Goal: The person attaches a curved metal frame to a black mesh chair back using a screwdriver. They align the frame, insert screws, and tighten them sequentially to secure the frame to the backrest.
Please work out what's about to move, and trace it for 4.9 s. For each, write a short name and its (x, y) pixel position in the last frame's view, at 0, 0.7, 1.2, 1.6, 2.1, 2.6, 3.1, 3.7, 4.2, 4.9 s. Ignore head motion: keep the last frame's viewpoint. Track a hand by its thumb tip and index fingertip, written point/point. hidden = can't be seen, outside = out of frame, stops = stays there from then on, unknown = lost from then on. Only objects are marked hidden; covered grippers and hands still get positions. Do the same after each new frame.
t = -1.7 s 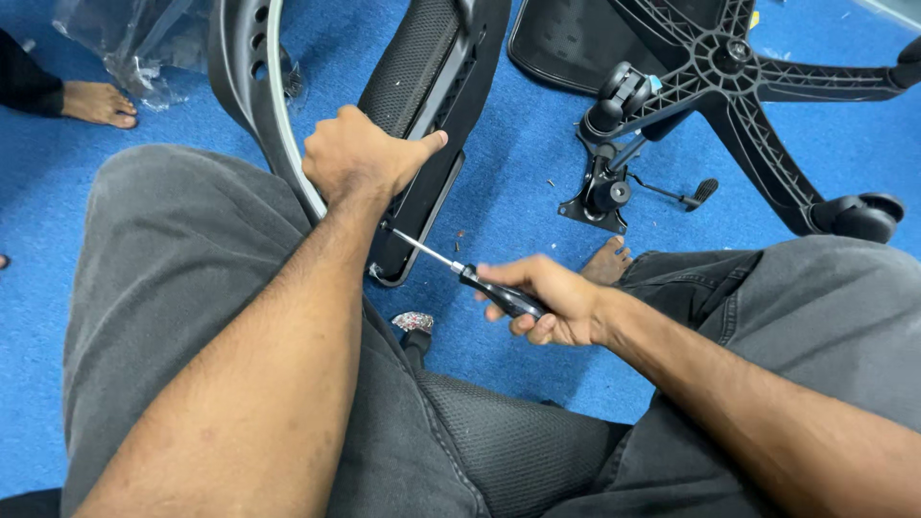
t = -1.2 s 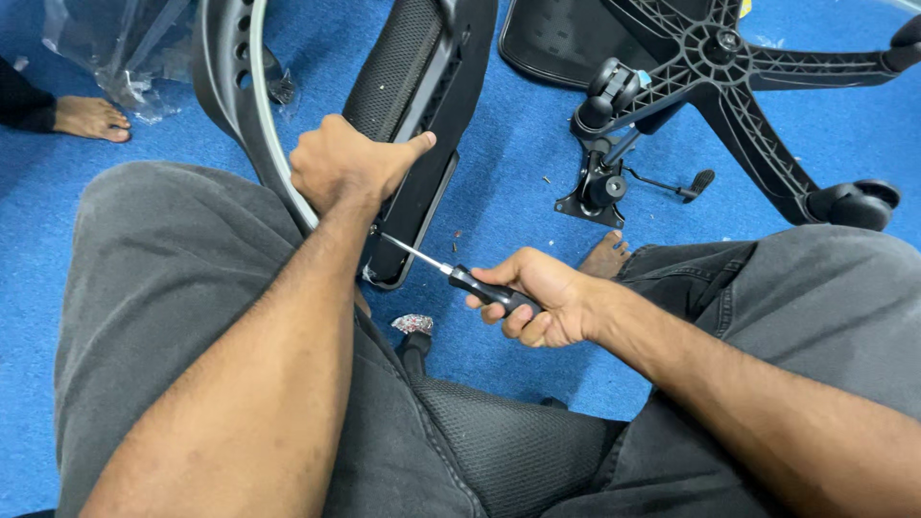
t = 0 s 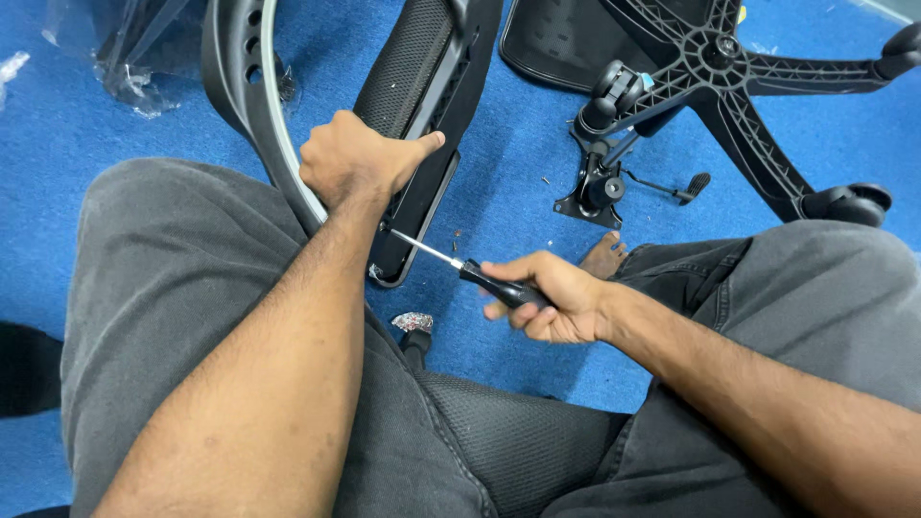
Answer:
black-handled screwdriver: (473, 273) (479, 253) (479, 254) (472, 274) (468, 275) (468, 274) (477, 272) stops
left hand: (439, 142)/(366, 152) (442, 141)/(366, 145) (444, 137)/(369, 147) (442, 133)/(360, 136) (439, 132)/(362, 140) (439, 132)/(362, 135) (448, 131)/(370, 138) (447, 130)/(372, 134) stops
right hand: (485, 273)/(483, 291) (487, 275)/(497, 275) (485, 281)/(498, 280) (483, 275)/(481, 300) (479, 269)/(485, 298) (480, 269)/(478, 304) (481, 268)/(478, 293) (486, 267)/(488, 294) (484, 277)/(483, 289) (489, 265)/(498, 297)

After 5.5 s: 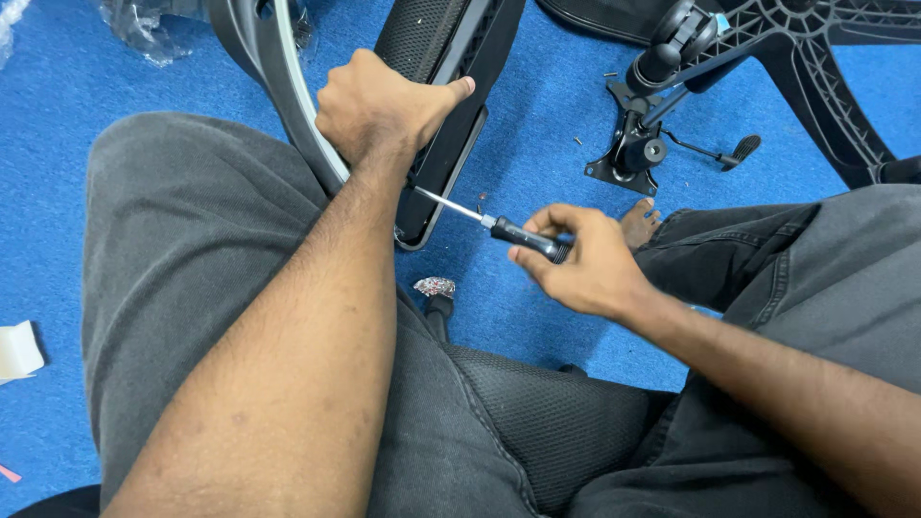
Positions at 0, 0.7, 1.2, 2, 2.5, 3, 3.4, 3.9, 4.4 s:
black-handled screwdriver: (502, 229) (502, 223) (500, 219) (487, 252) (487, 245) (488, 235) (497, 214) (498, 213) (497, 225)
left hand: (465, 87)/(387, 100) (463, 85)/(387, 94) (460, 85)/(382, 87) (461, 86)/(381, 91) (458, 82)/(380, 91) (455, 82)/(372, 84) stops
right hand: (514, 257)/(523, 248) (505, 251)/(511, 249) (511, 235)/(525, 224) (506, 249)/(504, 274) (504, 236)/(496, 270) (504, 240)/(506, 250) (504, 245)/(519, 231) (515, 242)/(526, 226) (524, 237)/(526, 235)

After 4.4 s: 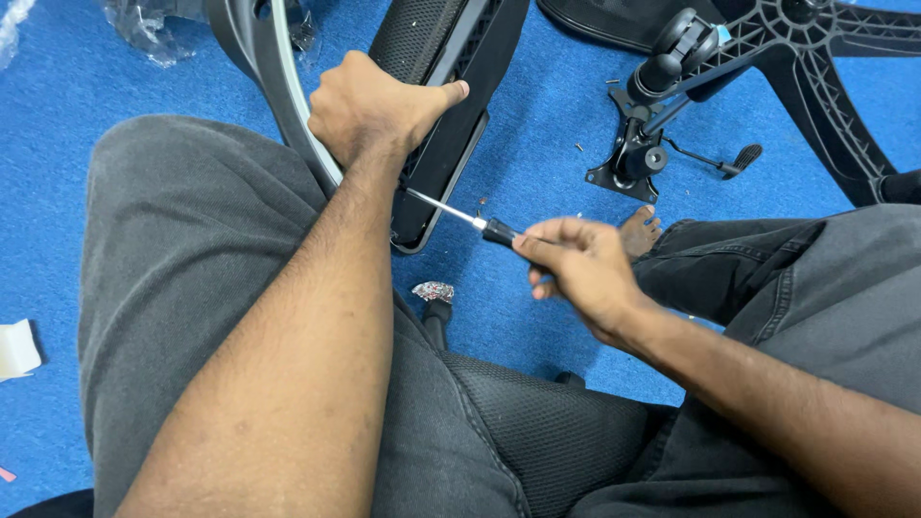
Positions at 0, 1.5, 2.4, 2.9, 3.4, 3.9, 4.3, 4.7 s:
black-handled screwdriver: (495, 232) (484, 241) (493, 221) (487, 238) (483, 241) (486, 232) (607, 172) (601, 164)
black mesh chair panel with curved frame: (432, 78) (428, 74) (427, 75) (427, 76) (426, 80) (433, 75) (452, 89) (452, 70)
left hand: (457, 92)/(378, 93) (449, 89)/(371, 91) (451, 87)/(371, 89) (449, 92)/(370, 92) (452, 94)/(371, 92) (452, 93)/(368, 89) (469, 124)/(371, 92) (480, 68)/outside
right hand: (522, 243)/(524, 242) (508, 238)/(509, 264) (513, 254)/(520, 248) (503, 267)/(508, 263) (503, 271)/(509, 271) (510, 227)/(515, 262) (622, 174)/(643, 192) (615, 164)/(643, 193)

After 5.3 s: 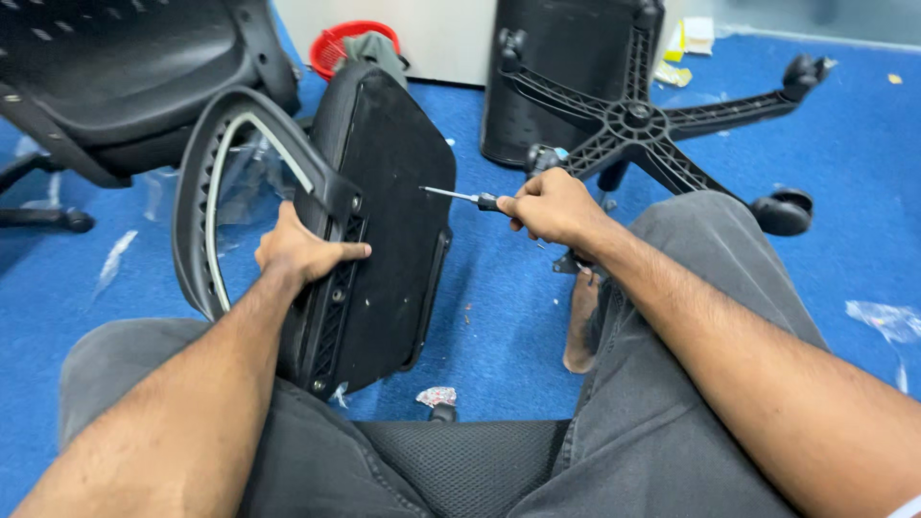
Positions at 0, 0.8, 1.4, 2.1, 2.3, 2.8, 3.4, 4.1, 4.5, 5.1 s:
black-handled screwdriver: (486, 203) (402, 224) (398, 232) (408, 229) (414, 244) (411, 244) (421, 242) (426, 236) (428, 239) (452, 205)
left hand: (364, 253)/(292, 210) (346, 272)/(279, 223) (348, 273)/(282, 214) (349, 275)/(284, 216) (349, 276)/(287, 217) (349, 273)/(288, 218) (356, 273)/(294, 214) (360, 270)/(301, 220) (362, 268)/(304, 217) (362, 253)/(295, 217)
right hand: (500, 202)/(515, 226) (422, 234)/(420, 217) (410, 238)/(416, 232) (423, 242)/(430, 241) (424, 244)/(435, 260) (422, 243)/(422, 257) (427, 245)/(440, 260) (444, 243)/(456, 237) (445, 229)/(463, 256) (466, 232)/(492, 242)

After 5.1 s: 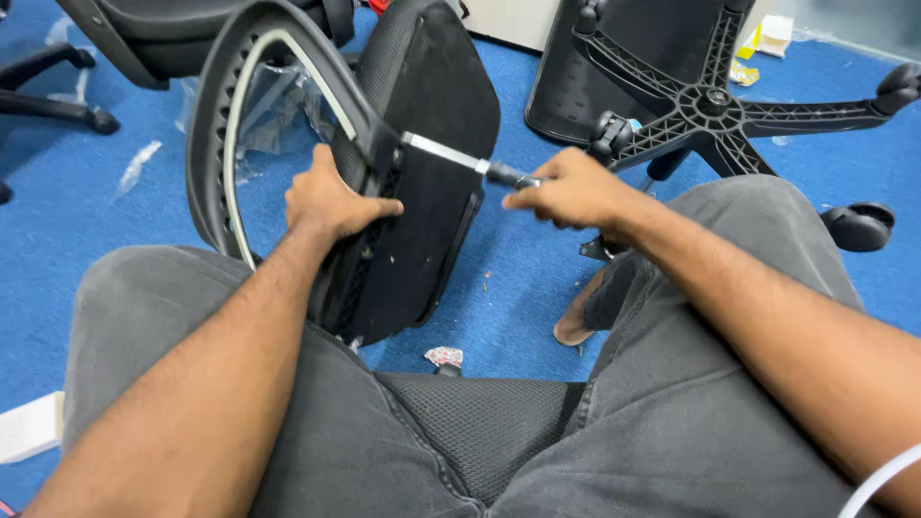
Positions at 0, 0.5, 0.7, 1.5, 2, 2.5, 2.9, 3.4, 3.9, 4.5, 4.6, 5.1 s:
black-handled screwdriver: (497, 173) (527, 128) (536, 124) (528, 133) (491, 180) (527, 192) (534, 249) (528, 254) (521, 243) (514, 256) (508, 236) (471, 178)
black mesh chair panel with curved frame: (394, 173) (405, 164) (423, 162) (452, 161) (396, 157) (402, 160) (391, 164) (397, 187) (364, 202) (392, 173) (401, 173) (407, 160)
small metal screw: (484, 285) (484, 285) (484, 285) (484, 285) (484, 285) (484, 285) (484, 285) (484, 285) (481, 257) (459, 255) (444, 223) (411, 177)
left hand: (391, 212)/(325, 164) (424, 191)/(364, 115) (463, 193)/(394, 127) (488, 202)/(427, 155) (422, 180)/(329, 116) (420, 190)/(329, 139) (408, 193)/(334, 141) (415, 175)/(375, 164) (425, 177)/(390, 184) (415, 181)/(361, 143) (415, 184)/(356, 132) (422, 182)/(356, 139)
right hand: (508, 204)/(532, 217) (517, 150)/(536, 169) (517, 150)/(532, 168) (508, 154)/(514, 173) (489, 185)/(511, 205) (531, 212)/(540, 227) (515, 263)/(528, 275) (509, 274)/(514, 272) (511, 262)/(520, 260) (485, 265)/(490, 269) (479, 230)/(477, 239) (438, 166)/(435, 167)

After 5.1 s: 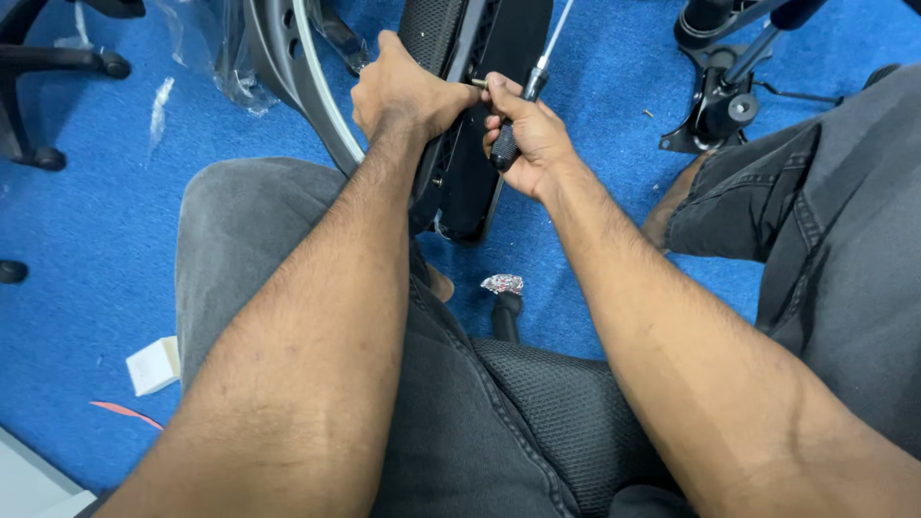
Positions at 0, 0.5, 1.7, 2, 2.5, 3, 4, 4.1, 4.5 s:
black-handled screwdriver: (534, 83) (520, 83) (572, 99) (557, 81) (549, 84) (549, 87) (552, 90) (554, 89) (548, 94)
black mesh chair panel with curved frame: (458, 72) (458, 79) (435, 75) (446, 69) (443, 72) stops
small metal screw: (479, 82) (486, 72) (475, 67) (472, 66) (468, 66) (467, 71) (464, 76) (475, 71) (457, 76)
left hand: (479, 96)/(398, 56) (480, 100)/(399, 66) (446, 78)/(376, 59) (454, 77)/(387, 58) (453, 79)/(388, 62) (455, 81)/(389, 61) (454, 80)/(380, 46) (466, 103)/(370, 51) (454, 108)/(371, 57)
right hand: (494, 74)/(489, 77) (477, 76)/(478, 80) (580, 103)/(583, 88) (565, 84)/(567, 75) (557, 88)/(564, 86) (558, 89)/(566, 87) (575, 108)/(577, 85) (570, 107)/(572, 85) (562, 117)/(572, 115)

